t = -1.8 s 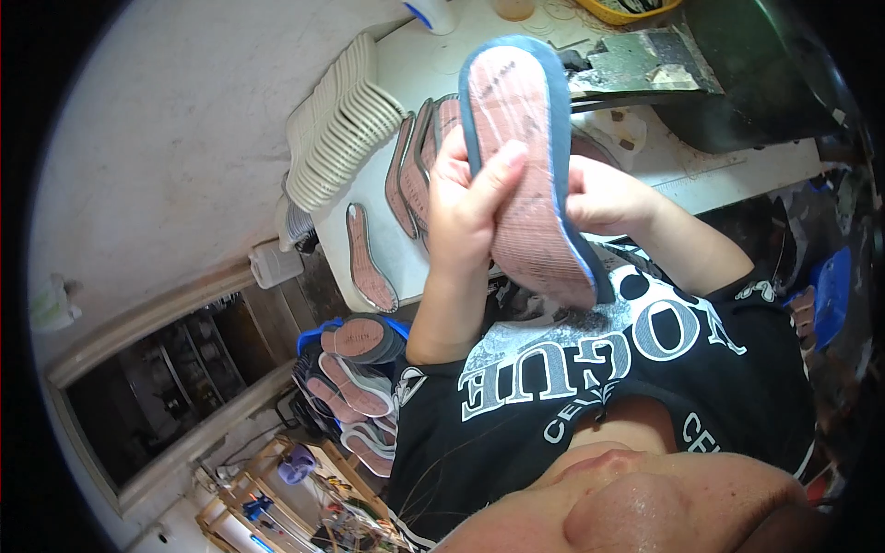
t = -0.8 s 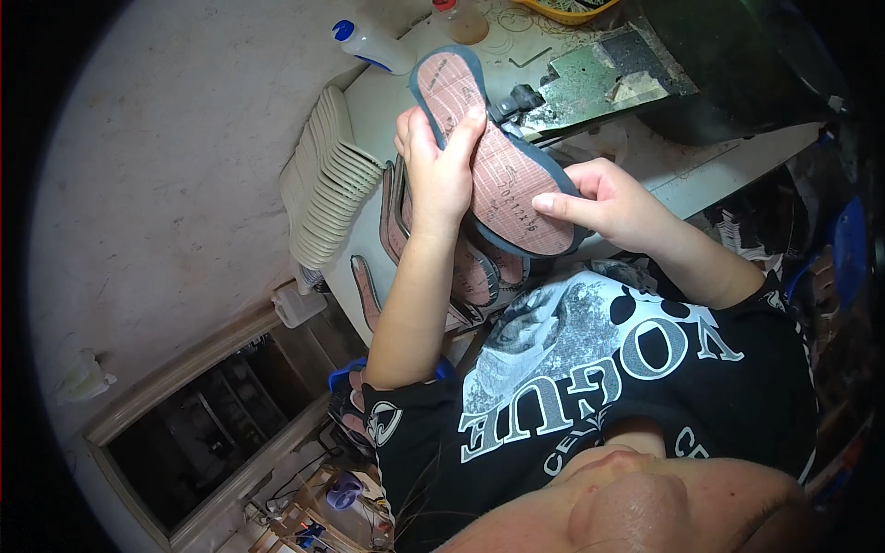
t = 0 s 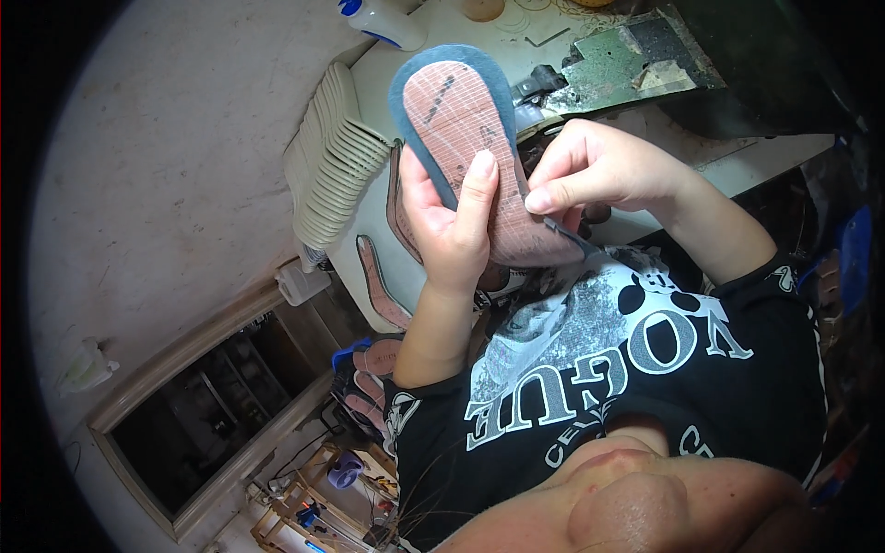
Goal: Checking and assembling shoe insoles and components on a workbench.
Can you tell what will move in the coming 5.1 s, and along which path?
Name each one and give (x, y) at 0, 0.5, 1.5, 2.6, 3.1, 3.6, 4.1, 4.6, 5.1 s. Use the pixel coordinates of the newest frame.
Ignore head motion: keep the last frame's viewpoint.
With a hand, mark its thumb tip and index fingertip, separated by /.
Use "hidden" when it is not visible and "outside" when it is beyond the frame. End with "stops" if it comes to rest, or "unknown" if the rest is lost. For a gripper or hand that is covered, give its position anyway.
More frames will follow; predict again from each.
pink insole with gray edging: (487, 169) (517, 159) (482, 119) (470, 231) (524, 251) (512, 207) (469, 119) (446, 112) (483, 213)
left hand: (488, 162)/(444, 118) (505, 112)/(454, 107) (486, 78)/(451, 38) (481, 173)/(458, 183) (505, 214)/(488, 236) (470, 153)/(450, 184) (455, 82)/(431, 49) (459, 104)/(436, 93) (489, 144)/(467, 171)
right hand: (533, 207)/(536, 220) (535, 148)/(529, 164) (517, 158)/(506, 178) (507, 178)/(500, 189) (526, 242)/(524, 236) (546, 290)/(538, 295) (499, 159)/(483, 181) (488, 108)/(481, 148) (518, 134)/(507, 159)

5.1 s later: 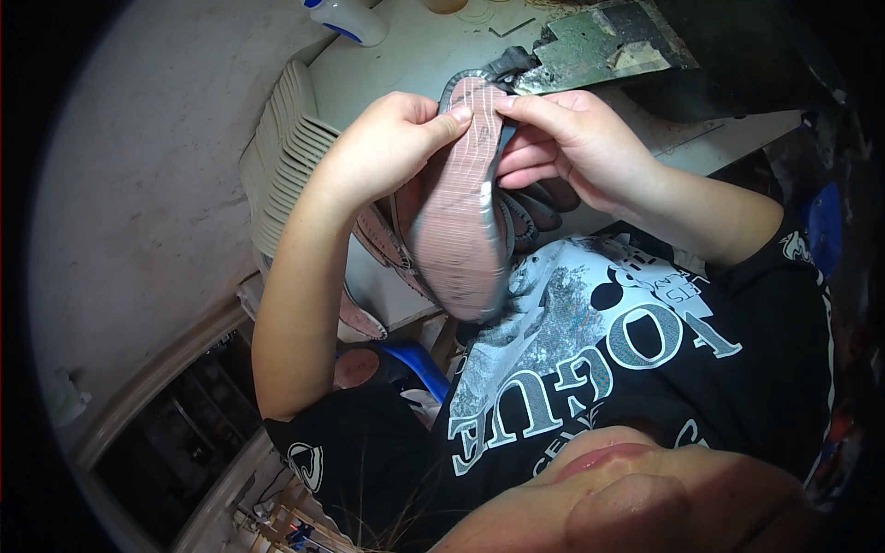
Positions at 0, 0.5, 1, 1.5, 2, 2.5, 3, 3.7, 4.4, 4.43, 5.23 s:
pink insole with gray edging: (463, 194) (519, 155) (447, 168) (449, 214) (454, 217) (473, 230) (467, 208) (494, 120) (422, 221) (428, 227) (393, 222)
pink insole with white heel patch: (355, 315) (355, 315) (355, 315) (355, 315) (355, 315) (355, 315) (355, 315) (355, 315) (350, 327) (351, 325) (477, 309)
left hand: (468, 115)/(441, 148) (477, 73)/(452, 123) (373, 77)/(395, 83) (432, 286)/(404, 254) (458, 305)/(439, 275) (454, 290)/(427, 245) (449, 268)/(409, 235) (456, 74)/(426, 84) (366, 369)/(346, 369) (365, 366)/(343, 368) (467, 390)/(454, 363)
right hand: (506, 100)/(490, 131) (591, 155)/(572, 174) (495, 187)/(477, 203) (514, 292)/(505, 272) (504, 305)/(505, 286) (527, 323)/(534, 299) (561, 372)/(570, 366) (553, 223)/(530, 225) (439, 361)/(464, 341) (436, 364)/(464, 343) (479, 381)/(466, 364)

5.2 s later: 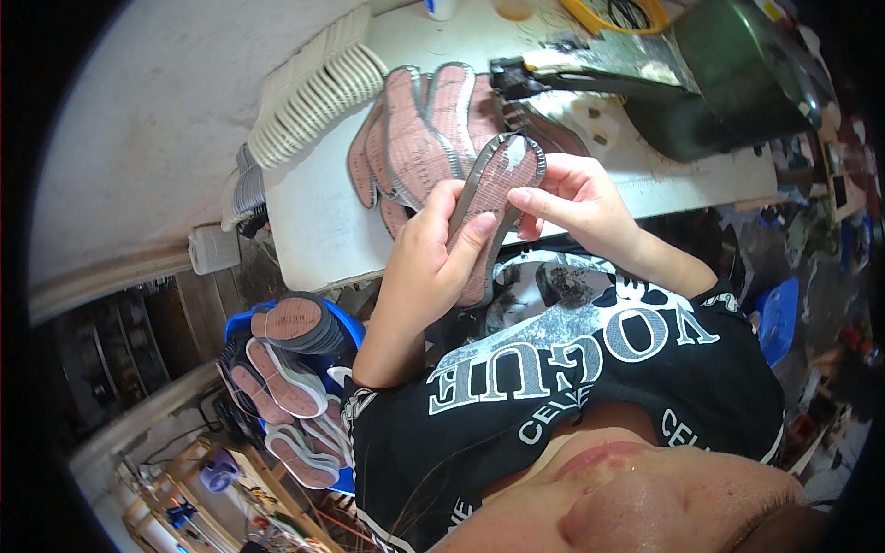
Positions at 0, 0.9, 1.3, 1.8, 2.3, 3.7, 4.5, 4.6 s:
pink insole with white heel patch: (487, 207) (621, 192) (621, 192) (632, 185) (626, 184) (625, 178) (632, 163) (632, 163)
left hand: (493, 227)/(482, 197) (606, 207)/(595, 190) (604, 207)/(594, 190) (613, 197)/(615, 158) (612, 194)/(605, 172) (612, 185)/(602, 166) (616, 174)/(607, 155) (616, 173)/(606, 154)
right hand: (520, 202)/(503, 191) (625, 157)/(614, 191) (631, 172)/(629, 183) (630, 167)/(632, 184) (633, 170)/(626, 183) (624, 158)/(626, 176) (634, 147)/(637, 169) (634, 146)/(636, 167)

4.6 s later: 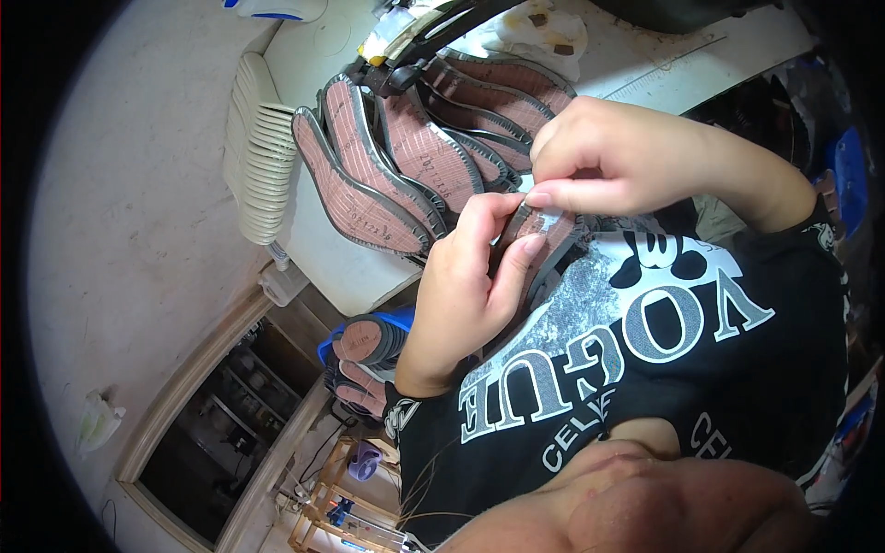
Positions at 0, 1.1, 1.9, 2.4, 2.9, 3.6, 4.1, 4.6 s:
pink insole with gray edging: (348, 191) (348, 191) (348, 191) (348, 191) (348, 191) (369, 211) (378, 226) (367, 275)
pink insole with white heel patch: (534, 253) (519, 258) (331, 229) (280, 90) (289, 234) (346, 278) (387, 331) (379, 368)
stack of pink and silver insoles: (440, 144) (440, 144) (440, 144) (440, 144) (440, 144) (420, 201) (412, 219) (391, 254)
left hand: (536, 238)/(519, 205) (526, 237)/(506, 204) (330, 182)/(339, 151) (291, 69)/(275, 81) (256, 187)/(277, 205) (294, 291)/(320, 260) (363, 329)/(356, 302) (352, 365)/(346, 332)
right hand: (537, 208)/(569, 206) (555, 176)/(564, 198) (392, 225)/(396, 251) (319, 81)/(309, 122) (383, 177)/(384, 207) (439, 292)/(434, 227) (382, 351)/(370, 277) (378, 376)/(331, 331)

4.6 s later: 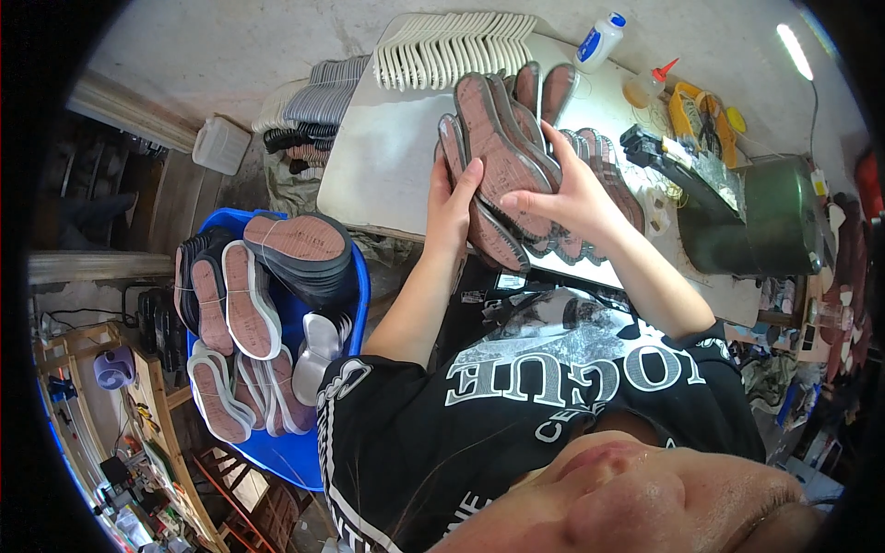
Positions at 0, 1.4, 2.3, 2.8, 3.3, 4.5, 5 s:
pink insole with gray edging: (498, 152) (523, 163) (539, 164) hidden hidden hidden hidden
pink insole with white heel patch: (473, 200) (466, 150) hidden hidden hidden hidden hidden
stack of pink and silver insoles: (526, 166) (534, 173) (542, 174) (516, 166) (499, 169) (531, 169) (595, 157)
left hand: (478, 162)/(461, 148) (466, 118)/(434, 117) (462, 150)/(422, 112) (398, 153)/(359, 144) (414, 145)/(353, 139) (461, 161)/(398, 153) (567, 142)/(502, 110)
right hand: (515, 196)/(547, 123) (542, 220)/(574, 137) (561, 218)/(602, 131) (458, 199)/(463, 112) (446, 203)/(463, 135) (512, 255)/(509, 159) (575, 180)/(584, 126)

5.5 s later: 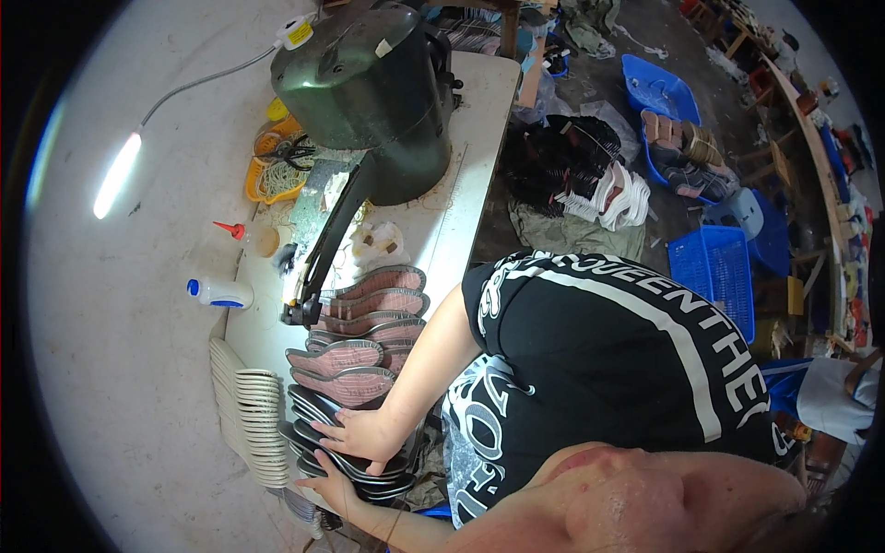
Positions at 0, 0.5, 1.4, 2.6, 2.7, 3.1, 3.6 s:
stack of pink and silver insoles: (353, 390) (359, 381) (340, 436) (337, 455) stops
silver-faced insole: hidden hidden (329, 417) (292, 431) (293, 431) (309, 432) (316, 431)
left hand: (318, 450)/(299, 486) (322, 447)/(293, 471) (349, 432)/(343, 446) (292, 443)/(305, 433) (293, 445)/(306, 433) (311, 446)/(321, 441) (334, 441)/(299, 429)
right hand: (377, 468)/(321, 438) (368, 446)/(351, 414) (372, 413)/(338, 372) (368, 471)/(322, 400) (370, 466)/(324, 404) (378, 435)/(327, 406) (386, 445)/(334, 414)

